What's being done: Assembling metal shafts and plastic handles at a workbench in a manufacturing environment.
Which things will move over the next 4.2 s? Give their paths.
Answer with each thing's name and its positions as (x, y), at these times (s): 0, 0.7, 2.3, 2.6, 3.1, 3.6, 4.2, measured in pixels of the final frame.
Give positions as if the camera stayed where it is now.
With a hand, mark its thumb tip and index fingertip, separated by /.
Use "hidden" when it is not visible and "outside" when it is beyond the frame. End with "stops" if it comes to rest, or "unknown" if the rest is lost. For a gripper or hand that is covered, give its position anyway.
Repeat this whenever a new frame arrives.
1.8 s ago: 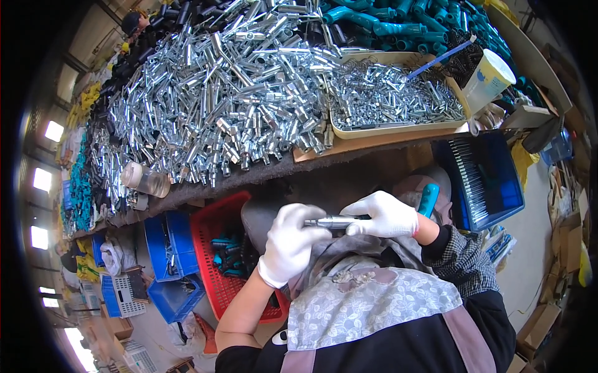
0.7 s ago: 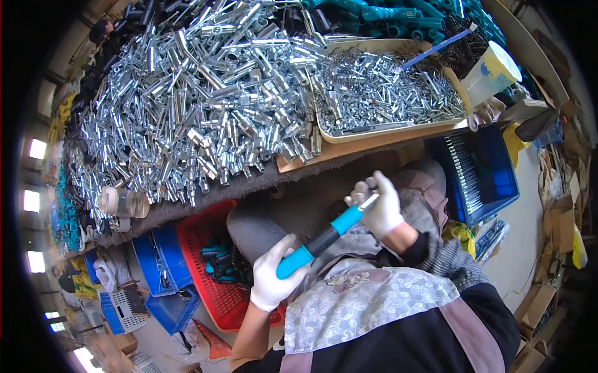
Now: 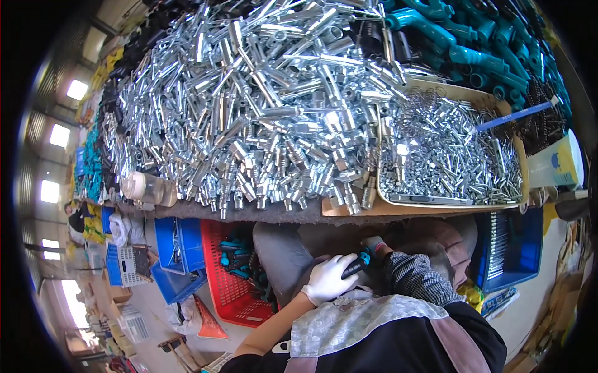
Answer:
teal and black handled tool: (354, 267) (363, 254) (265, 285) (262, 304) hidden hidden hidden
slotted chrome tube shaft: hidden hidden hidden hidden hidden (224, 124) (314, 248)
left hand: (355, 276)/(354, 258) (373, 257)/(368, 250) (272, 296)/(275, 286) (254, 246)/(254, 243) (311, 106)/(312, 103) (238, 119)/(239, 112) (274, 246)/(286, 234)
right hand: (360, 248)/(362, 247) (362, 229)/(357, 224) (363, 260)/(357, 258) (410, 184)/(392, 175) (388, 58)/(380, 58) (315, 84)/(316, 82) (387, 248)/(378, 226)

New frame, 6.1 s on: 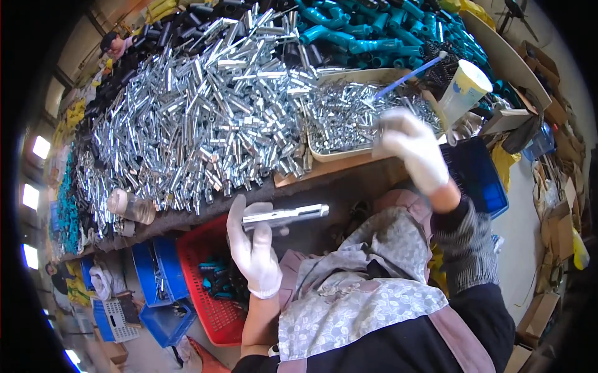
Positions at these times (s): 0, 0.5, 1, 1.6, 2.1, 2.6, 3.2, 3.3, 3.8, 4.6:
slotted chrome tube shaft: (285, 215) (328, 224) (343, 243) (345, 240) (335, 230) (293, 231) (312, 249) (312, 248) (316, 254) (315, 254)
small coil spring: (380, 142) (363, 210) (361, 234) (362, 231) (351, 214) (304, 205) (336, 229) (337, 229) (342, 239) (343, 234)
thin metal rod with thick end: hidden hidden hidden (453, 208) (401, 206) (330, 237) (370, 214) (370, 214) (351, 234) (339, 237)
left hand: (265, 222)/(243, 196) (314, 239)/(309, 217) (343, 252)/(340, 237) (345, 250)/(340, 236) (336, 246)/(328, 228) (296, 242)/(289, 227) (315, 257)/(309, 239) (315, 257)/(308, 240) (323, 262)/(317, 245) (320, 263)/(314, 247)
right hand: (385, 129)/(380, 117) (364, 217)/(358, 204) (432, 195)/(430, 190) (455, 211)/(451, 206) (414, 202)/(409, 194) (335, 244)/(329, 232) (384, 211)/(382, 205) (384, 212)/(381, 206) (352, 244)/(350, 233) (349, 226)/(335, 216)

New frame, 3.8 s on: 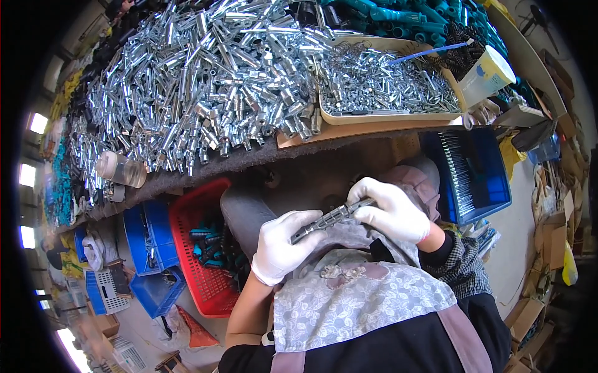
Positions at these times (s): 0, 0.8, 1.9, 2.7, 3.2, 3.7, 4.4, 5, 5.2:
slotted chrome tube shaft: (316, 226) (315, 225) (320, 224) (321, 227) (319, 220) (322, 221) (329, 215) (330, 211) (331, 210)
small coil spring: (345, 211) (347, 206) (349, 203) (348, 211) (343, 205) (350, 199) (352, 194) hidden hidden
thin metal rod with thick end: (355, 206) (343, 208) (347, 204) (344, 213) (356, 195) (354, 195) (349, 197) stops
left hand: (322, 235)/(317, 215) (319, 236)/(314, 217) (322, 234)/(316, 217) (320, 238)/(314, 219) (315, 234)/(309, 214) (323, 231)/(317, 212) (331, 225)/(324, 208) (333, 220)/(325, 204) (336, 218)/(328, 202)
right hand: (356, 217)/(354, 206) (356, 197)/(340, 185) (371, 181)/(343, 178) (368, 190)/(337, 183) (368, 188)/(354, 182) (364, 185)/(354, 184) (364, 181)/(351, 180) (360, 179)/(340, 179) (358, 177)/(339, 179)

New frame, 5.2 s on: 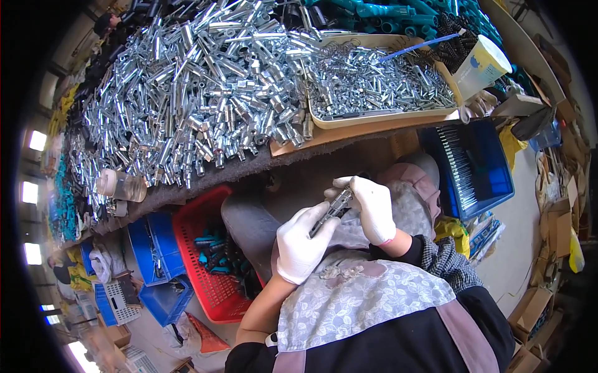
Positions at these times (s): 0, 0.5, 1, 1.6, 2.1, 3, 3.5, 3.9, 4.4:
slotted chrome tube shaft: (328, 214) (330, 212) (335, 220) (342, 225) (346, 231) (347, 233) (345, 224) (325, 218) (312, 208)
small coil spring: hidden hidden hidden hidden hidden hidden hidden (349, 195) (335, 185)
thin metal rod with thick end: (344, 197) (344, 195) (350, 203) (355, 209) (357, 217) (358, 218) (357, 210) (345, 199) (330, 190)
left hand: (334, 223)/(325, 208) (331, 221)/(325, 207) (337, 229)/(332, 219) (333, 228)/(342, 224) (345, 240)/(349, 238) (353, 240)/(351, 237) (347, 232)/(351, 234) (326, 229)/(320, 212) (313, 221)/(306, 204)
right hand: (354, 180)/(335, 183) (355, 179)/(339, 180) (362, 187)/(345, 191) (368, 191)/(353, 197) (371, 204)/(350, 208) (367, 209)/(349, 211) (370, 198)/(350, 200) (370, 176)/(351, 171) (378, 34)/(388, 29)

